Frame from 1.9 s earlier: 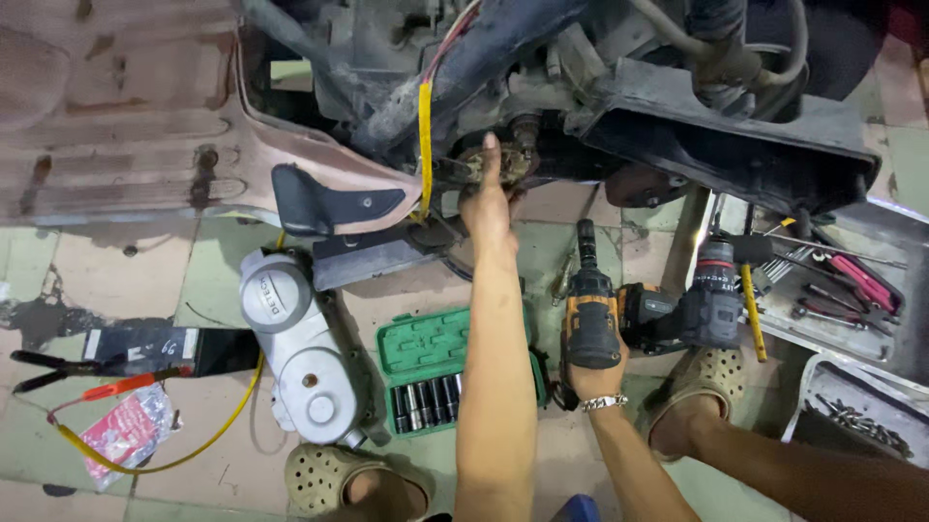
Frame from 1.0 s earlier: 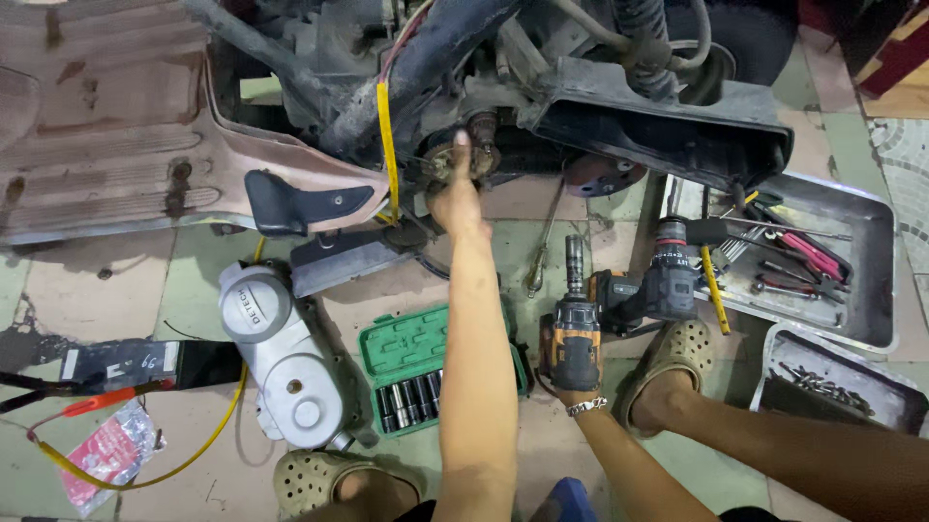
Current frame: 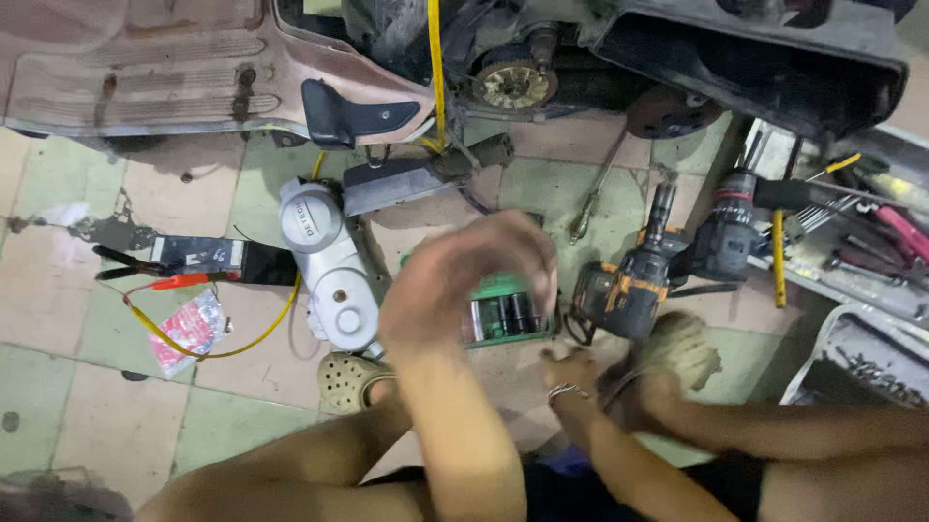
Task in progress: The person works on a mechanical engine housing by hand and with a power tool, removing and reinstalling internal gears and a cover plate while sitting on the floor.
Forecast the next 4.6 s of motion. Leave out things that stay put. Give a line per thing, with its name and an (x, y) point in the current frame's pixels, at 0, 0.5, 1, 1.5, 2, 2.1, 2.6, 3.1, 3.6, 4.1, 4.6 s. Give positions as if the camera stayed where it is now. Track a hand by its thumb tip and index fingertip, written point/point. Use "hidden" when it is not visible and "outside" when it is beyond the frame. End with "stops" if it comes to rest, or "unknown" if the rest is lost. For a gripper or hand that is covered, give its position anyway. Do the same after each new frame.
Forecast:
orange and black impact wrench: (633, 283) (633, 283) (633, 283) (633, 283) (633, 283) (633, 283) (707, 291) (790, 275) (867, 333) (748, 298) (748, 298)
black cordless drill with red collar: (724, 235) (724, 235) (724, 235) (724, 235) (724, 235) (724, 235) (817, 251) outside outside hidden hidden
silver engine transmission cover: (330, 268) (330, 268) (330, 268) (330, 268) (330, 268) (330, 268) (330, 268) (330, 268) (330, 268) (330, 268) (358, 234)
left hand: (478, 298)/(507, 284) (349, 410)/(416, 341) (284, 443)/(349, 353) (264, 431)/(315, 335) (305, 386)/(343, 308) (451, 310)/(454, 274) (712, 339)/(655, 277) (790, 319)/(755, 265) (906, 381)/(846, 311) (457, 273)/(422, 280) (414, 287)/(342, 299)
right hand: (546, 348)/(579, 351) (507, 343)/(524, 338) (480, 353)/(500, 342) (498, 345)/(525, 328) (532, 338)/(546, 331) (580, 337)/(592, 336) (723, 271)/(805, 249) (838, 332)/(887, 293) (865, 361)/(922, 342) (708, 280)/(709, 208) (567, 315)/(544, 275)

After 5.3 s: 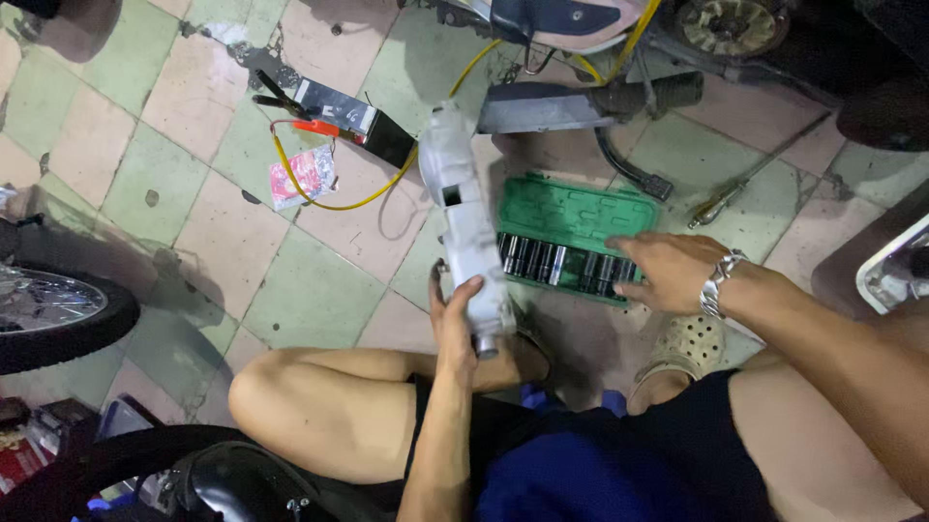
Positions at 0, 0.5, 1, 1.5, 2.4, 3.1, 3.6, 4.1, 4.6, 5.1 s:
silver engine transmission cover: (464, 225) (556, 230) (562, 231) (554, 225) (545, 226) (548, 228) (527, 239) (532, 247) (538, 244) (538, 235)
left hand: (479, 285)/(440, 263) (486, 315)/(522, 299) (547, 329)/(547, 304) (539, 330)/(546, 313) (529, 338)/(530, 308) (555, 331)/(520, 286) (533, 314)/(523, 285) (544, 311)/(526, 290) stops
right hand: (618, 291)/(614, 240) (584, 268)/(621, 274) (610, 273)/(635, 275) (606, 271)/(624, 262) (609, 273)/(617, 251) (591, 322)/(576, 282) (595, 300)/(591, 277) (576, 347)/(596, 317) (574, 349)/(598, 329) (566, 347)/(588, 326)

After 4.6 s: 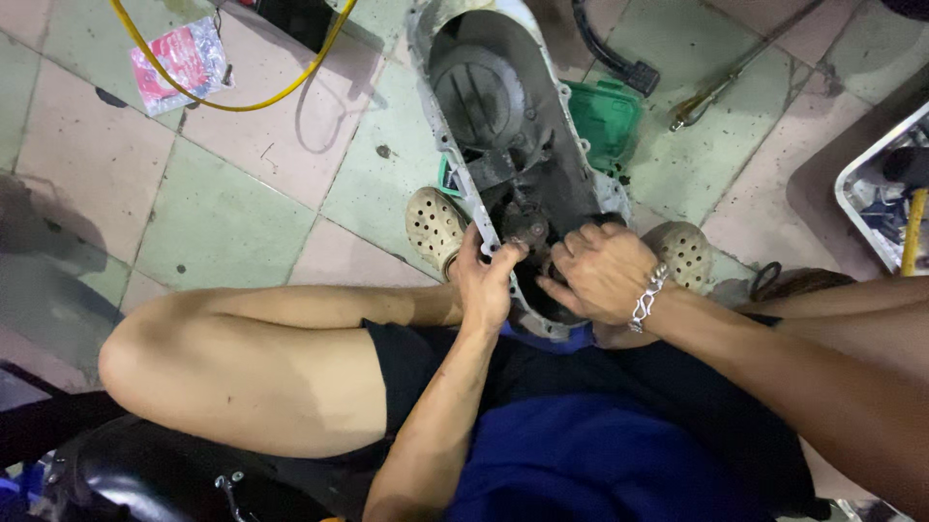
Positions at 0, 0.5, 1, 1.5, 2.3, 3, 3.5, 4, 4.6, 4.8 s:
silver engine transmission cover: (512, 162) (508, 151) (500, 156) (503, 154) (443, 130) (437, 124) (429, 142) (459, 148) (510, 160) (506, 156)
left hand: (517, 243)/(498, 217) (514, 245)/(491, 217) (505, 240)/(482, 216) (498, 246)/(484, 217) (474, 268)/(476, 233) (479, 269)/(474, 225) (475, 265)/(489, 226) (472, 245)/(488, 214) (483, 239)/(490, 204) (488, 238)/(485, 196)
right hand: (546, 286)/(574, 264) (537, 284)/(562, 260) (537, 279)/(566, 258) (567, 232)/(609, 218) (606, 259)/(597, 173) (607, 259)/(602, 176) (604, 287)/(598, 203) (595, 284)/(611, 184) (626, 196)/(615, 173) (627, 194)/(609, 191)

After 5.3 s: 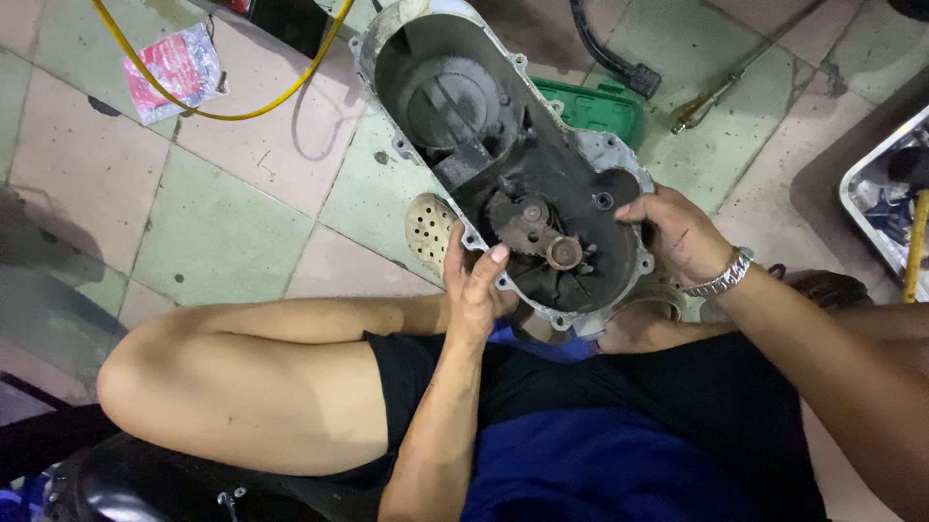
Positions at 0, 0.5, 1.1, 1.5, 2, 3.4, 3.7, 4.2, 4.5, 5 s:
silver engine transmission cover: (501, 162) (484, 153) (466, 150) (463, 150) (477, 153) (549, 152) stops
left hand: (499, 251)/(480, 208) (494, 270)/(480, 207) (490, 275)/(480, 225) (493, 275)/(482, 229) (499, 273)/(484, 220) (530, 225)/(516, 205) (543, 219)/(530, 209) (544, 217)/(536, 207) (540, 218)/(535, 204) (539, 225)/(529, 202)
right hand: (627, 208)/(613, 209) (628, 221)/(614, 179) (621, 235)/(610, 168) (622, 238)/(615, 170) (622, 226)/(619, 163) (581, 242)/(623, 174) (581, 244)/(620, 178) stops

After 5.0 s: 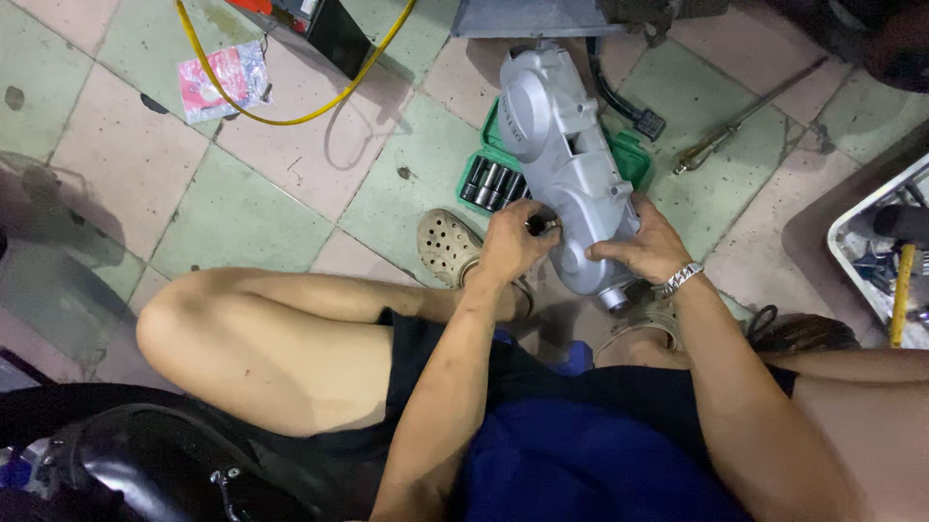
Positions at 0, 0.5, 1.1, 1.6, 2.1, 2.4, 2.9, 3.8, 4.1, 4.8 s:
silver engine transmission cover: (569, 167) (569, 163) (564, 172) (567, 187) (565, 201) (569, 195) (564, 192) stops
black rubber mallet with yellow handle: (904, 252) (904, 252) (904, 252) (904, 252) (904, 252) (925, 264) (722, 192) (693, 206) (684, 194) (728, 194)
left hand: (556, 232)/(548, 211) (557, 232)/(549, 214) (526, 150)/(480, 141) (541, 213)/(574, 128) (550, 255)/(628, 172) (557, 243)/(611, 149) (565, 242)/(607, 143) stops
right hand: (591, 256)/(629, 197) (594, 255)/(625, 199) (587, 249)/(640, 195) (605, 240)/(632, 189) (793, 230)/(814, 229) (860, 290)/(916, 301) (688, 260)/(683, 268) (657, 254)/(663, 261) (656, 246)/(664, 246) (679, 244)/(683, 251)

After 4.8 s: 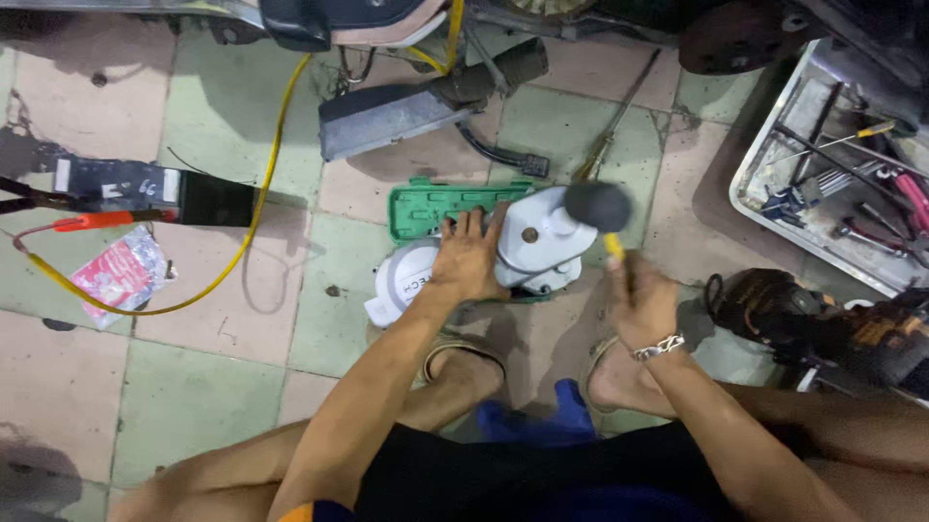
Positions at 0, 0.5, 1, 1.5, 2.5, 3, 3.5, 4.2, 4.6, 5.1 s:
silver engine transmission cover: (482, 258) (549, 273) (544, 272) (579, 301) (593, 315) (604, 316) (591, 309) (560, 307) (553, 315) (560, 307)
black rubber mallet with yellow handle: (610, 236) (656, 254) (628, 244) (628, 239) (622, 241) (624, 242) (624, 240) (640, 242) stops
left hand: (509, 298)/(499, 199) (521, 303)/(538, 212) (497, 237)/(531, 247) (522, 248)/(560, 246) (526, 252)/(577, 264) (530, 252)/(586, 264) (535, 255)/(586, 270) (515, 269)/(554, 283) (500, 283)/(524, 296) (530, 297)/(540, 294)
right hand: (603, 263)/(611, 264) (659, 255)/(645, 261) (609, 263)/(610, 265) (619, 259)/(608, 261) (612, 264)/(607, 272) (613, 258)/(603, 264) (620, 259)/(612, 267) (686, 225)/(691, 219) (572, 245)/(607, 231) (582, 227)/(593, 222)

